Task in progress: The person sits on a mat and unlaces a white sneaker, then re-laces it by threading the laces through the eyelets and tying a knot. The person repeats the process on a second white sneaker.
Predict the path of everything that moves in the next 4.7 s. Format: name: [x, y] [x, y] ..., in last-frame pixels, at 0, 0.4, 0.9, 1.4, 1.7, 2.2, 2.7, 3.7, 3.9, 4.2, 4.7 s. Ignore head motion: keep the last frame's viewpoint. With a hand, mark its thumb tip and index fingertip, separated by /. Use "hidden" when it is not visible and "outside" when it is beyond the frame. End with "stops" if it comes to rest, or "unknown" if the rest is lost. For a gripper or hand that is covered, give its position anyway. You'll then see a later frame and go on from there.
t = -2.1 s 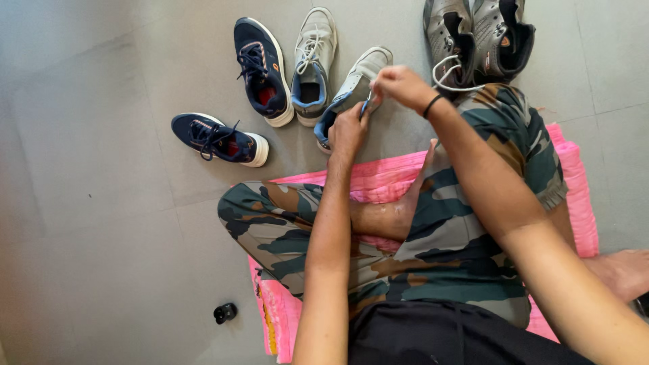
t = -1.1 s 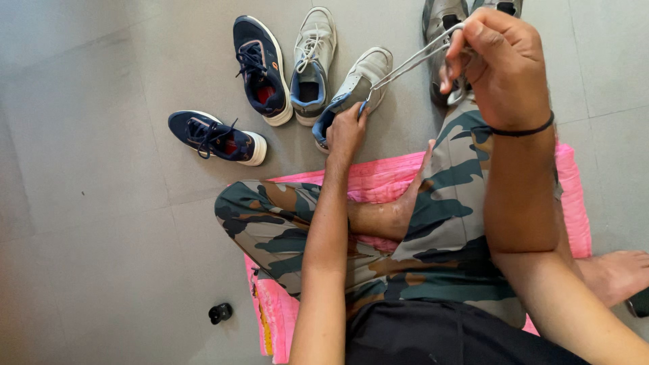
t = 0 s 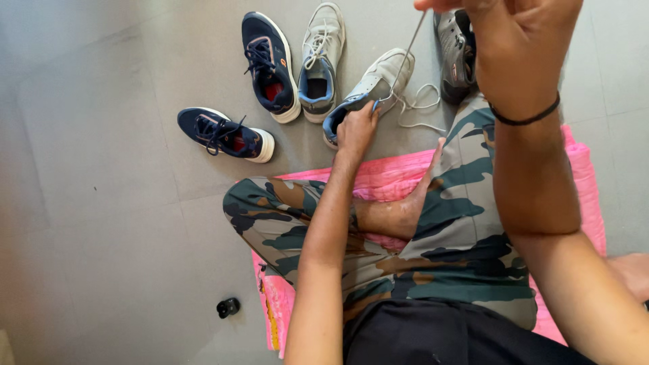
white shoelace: [403, 66] [403, 79] [403, 90] [420, 70] [437, 66] [429, 100] [392, 115] [382, 121] stops
left hand: [380, 110]/[374, 105] [378, 111]/[372, 108] [381, 110]/[375, 112] [380, 111]/[373, 109] [380, 112]/[372, 111] [380, 113]/[372, 113] [380, 115]/[372, 112] [363, 92]/[366, 85] stops

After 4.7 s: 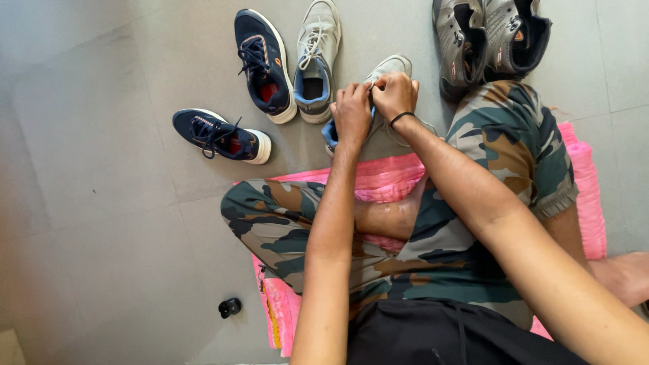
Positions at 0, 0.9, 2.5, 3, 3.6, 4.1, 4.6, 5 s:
white and grey sneaker with blue collar: [369, 100] [366, 104] [377, 103] [376, 111] [371, 123] stops
white shoelace: [386, 124] [388, 118] hidden [401, 88] [398, 132] [396, 134] [395, 136] [394, 140]
left hand: [369, 94]/[370, 84] [362, 103]/[366, 91] [375, 104]/[369, 93] [376, 123]/[378, 112] [378, 137]/[373, 125] [375, 135]/[375, 130] stops

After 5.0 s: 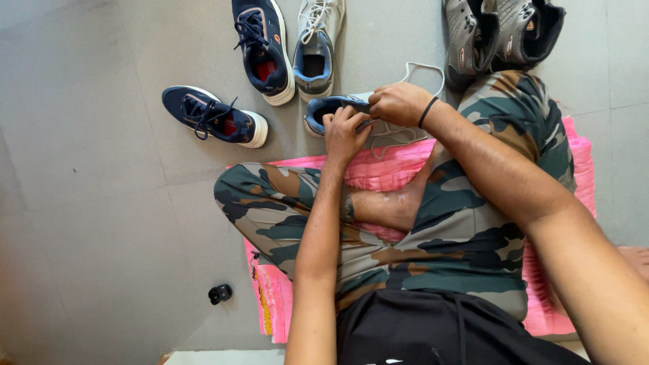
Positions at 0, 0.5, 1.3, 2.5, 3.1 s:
white shoelace: [390, 128] [390, 132] [384, 96] [373, 130] [364, 131]
left hand: [372, 127]/[369, 120] [374, 127]/[368, 121] [365, 117]/[361, 112] [356, 112]/[353, 95] [348, 111]/[351, 92]
right hand: [379, 118]/[378, 118] [380, 119]/[375, 118] [372, 146]/[373, 140] [369, 110]/[369, 109] [366, 99]/[367, 100]

